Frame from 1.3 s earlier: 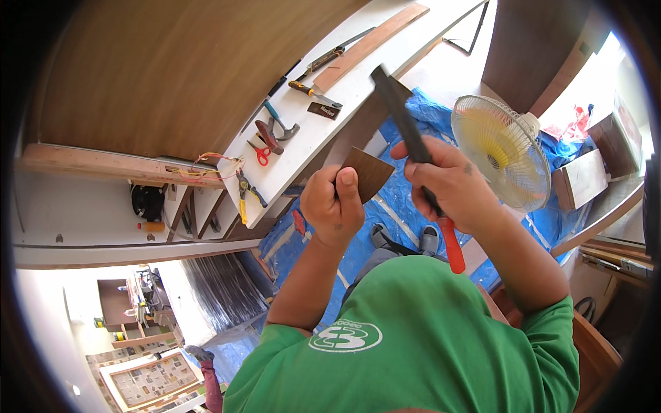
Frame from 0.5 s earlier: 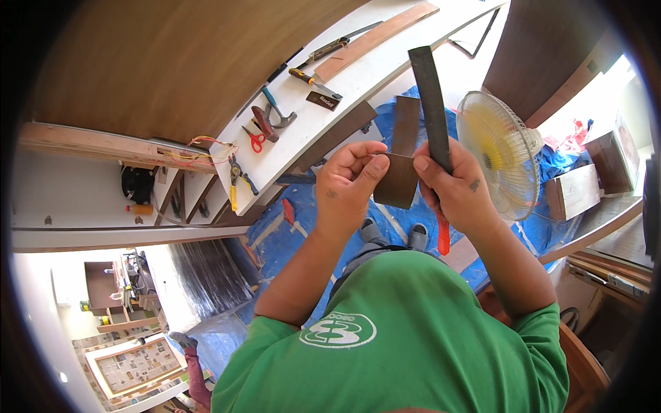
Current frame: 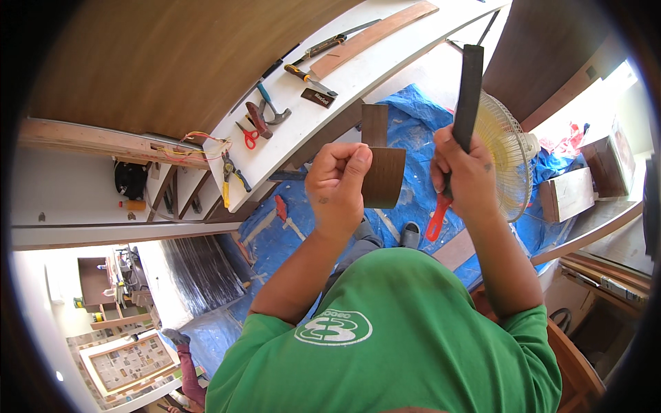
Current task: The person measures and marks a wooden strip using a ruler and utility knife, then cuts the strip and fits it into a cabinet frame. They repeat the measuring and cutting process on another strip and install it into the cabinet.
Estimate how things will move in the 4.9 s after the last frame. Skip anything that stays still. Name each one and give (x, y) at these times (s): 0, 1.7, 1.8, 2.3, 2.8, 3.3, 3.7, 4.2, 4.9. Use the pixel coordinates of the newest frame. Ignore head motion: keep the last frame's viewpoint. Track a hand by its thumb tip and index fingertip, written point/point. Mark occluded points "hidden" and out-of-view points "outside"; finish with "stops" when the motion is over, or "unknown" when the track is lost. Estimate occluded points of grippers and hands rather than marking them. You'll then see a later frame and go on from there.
flat metal file with red handle: (463, 129) (429, 179) (430, 181) (430, 163) (419, 171) (446, 160) (448, 161) (346, 113) (297, 96)
dark brown wood veneer strip: (383, 176) (395, 178) (394, 178) (395, 186) (399, 190) (402, 193) (398, 190) (345, 189) (288, 169)
left hand: (366, 154)/(365, 149) (383, 173)/(387, 170) (383, 173)/(387, 170) (388, 186)/(388, 186) (391, 192)/(387, 193) (396, 200)/(385, 199) (394, 196)/(381, 193) (343, 194)/(345, 175) (282, 168)/(288, 159)
right hand: (437, 130)/(437, 148) (440, 197)/(425, 178) (440, 198)/(425, 179) (444, 185)/(425, 154) (453, 195)/(425, 162) (485, 173)/(454, 147) (487, 172)/(460, 153) (437, 158)/(436, 148) (303, 107)/(308, 97)

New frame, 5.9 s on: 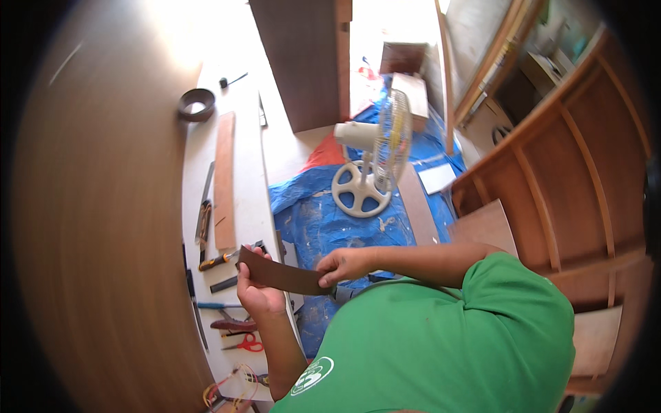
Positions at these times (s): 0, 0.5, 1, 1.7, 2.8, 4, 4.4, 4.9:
dark brown wood veneer strip: (292, 279) (421, 240) (465, 215) (463, 118) (448, 59) (408, 46) (374, 45) (341, 44)
left hand: (240, 264)/(243, 248) (378, 216)/(374, 196) (437, 175)/(431, 163) (409, 95)/(408, 95) (462, 82)/(457, 63) (402, 61)/(400, 64) (376, 61)/(372, 61) (354, 57)/(348, 48)
right hand: (320, 287)/(316, 285) (428, 247)/(428, 245) (490, 243)/(489, 247) (510, 140)/(513, 140) (445, 48)/(444, 48) (403, 30)/(400, 30) (373, 31)/(371, 32) (330, 35)/(330, 39)

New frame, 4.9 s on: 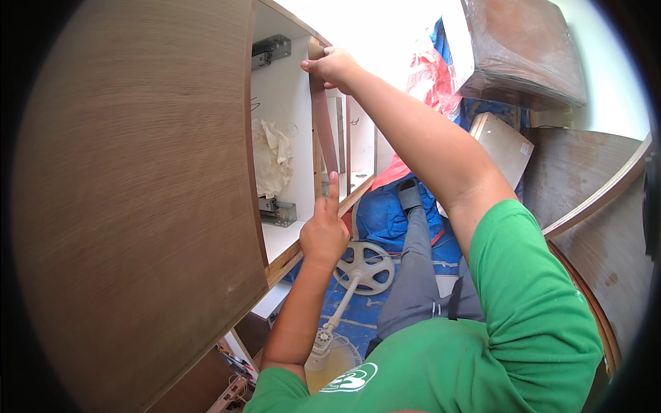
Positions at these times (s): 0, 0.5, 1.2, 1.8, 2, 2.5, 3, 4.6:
dark brown wood veneer strip: (323, 124) (318, 126) (318, 142) (310, 150) (310, 148) (311, 141) (311, 152) hidden
left hand: (335, 217)/(328, 177) (324, 205)/(317, 167) (314, 196)/(308, 203) (310, 201)/(300, 200) (311, 203)/(301, 202) (312, 203)/(302, 203) (312, 203)/(299, 204) (312, 208)/(305, 191)
right hand: (302, 67)/(314, 63) (301, 58)/(314, 54) (305, 50)/(320, 38) (294, 59)/(302, 37) (300, 56)/(312, 44) (303, 55)/(315, 45) (306, 51)/(319, 41) unknown

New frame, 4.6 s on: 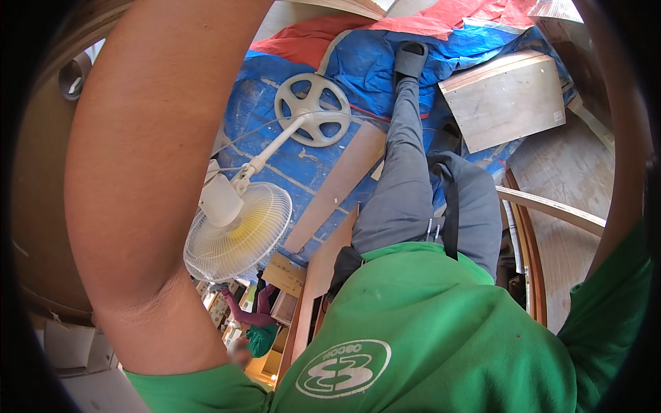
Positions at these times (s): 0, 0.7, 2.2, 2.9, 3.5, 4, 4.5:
dark brown wood veneer strip: hidden hidden (533, 394) outside (243, 383) (266, 390) (296, 355)
left hand: outside outside outside (209, 397)/(167, 358) (187, 380)/(166, 359) (226, 399)/(211, 380) (276, 360)/(271, 363)

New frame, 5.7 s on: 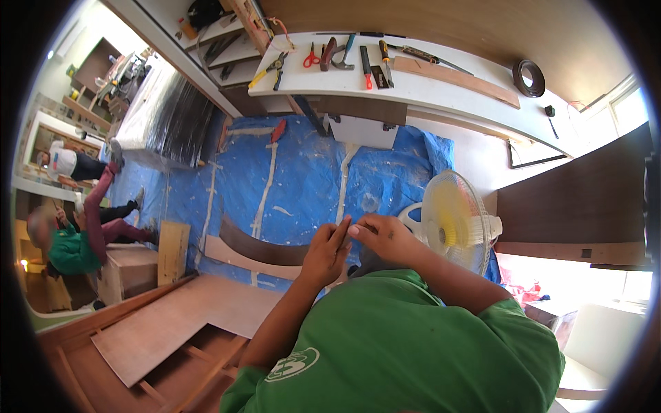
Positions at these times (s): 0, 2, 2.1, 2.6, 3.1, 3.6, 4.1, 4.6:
dark brown wood veneer strip: (281, 254) (291, 67) (291, 65) (319, 53) (371, 55) (410, 70) stops
steel ruler: (444, 62) (444, 62) (444, 62) (444, 62) (433, 72) (433, 71) (435, 66) (461, 77)
left hand: (348, 247)/(347, 216) (344, 73)/(348, 58) (346, 72)/(351, 56) (367, 66)/(373, 51) (422, 75)/(425, 61) (444, 87)/(447, 74) (443, 91)/(448, 77) (444, 92)/(448, 80)
right hand: (353, 232)/(362, 236) outside outside (454, 68)/(455, 68) (453, 81)/(456, 77) (452, 79)/(453, 76) (455, 72)/(455, 70) (461, 97)/(467, 91)

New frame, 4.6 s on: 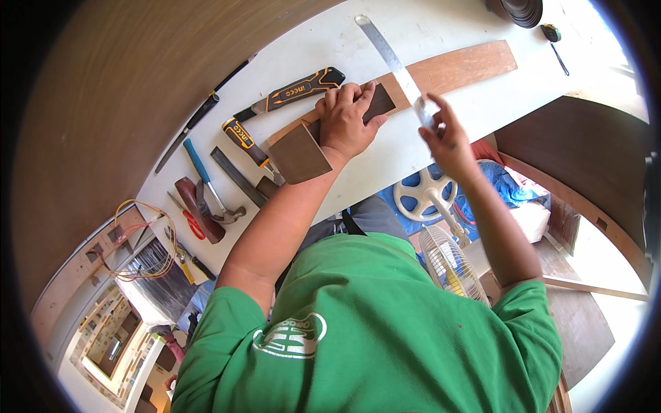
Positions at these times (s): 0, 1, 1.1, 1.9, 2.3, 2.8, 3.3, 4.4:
dark brown wood veneer strip: (310, 132) (297, 141) (293, 143) (297, 146) (297, 148) (294, 149) (296, 147) (299, 145)
steel ruler: (399, 72) (376, 88) (374, 87) (371, 83) stops
right hand: (420, 129)/(423, 101) (392, 141)/(394, 113) (391, 139)/(393, 111) (392, 138)/(396, 107) (393, 142)/(395, 110) stops

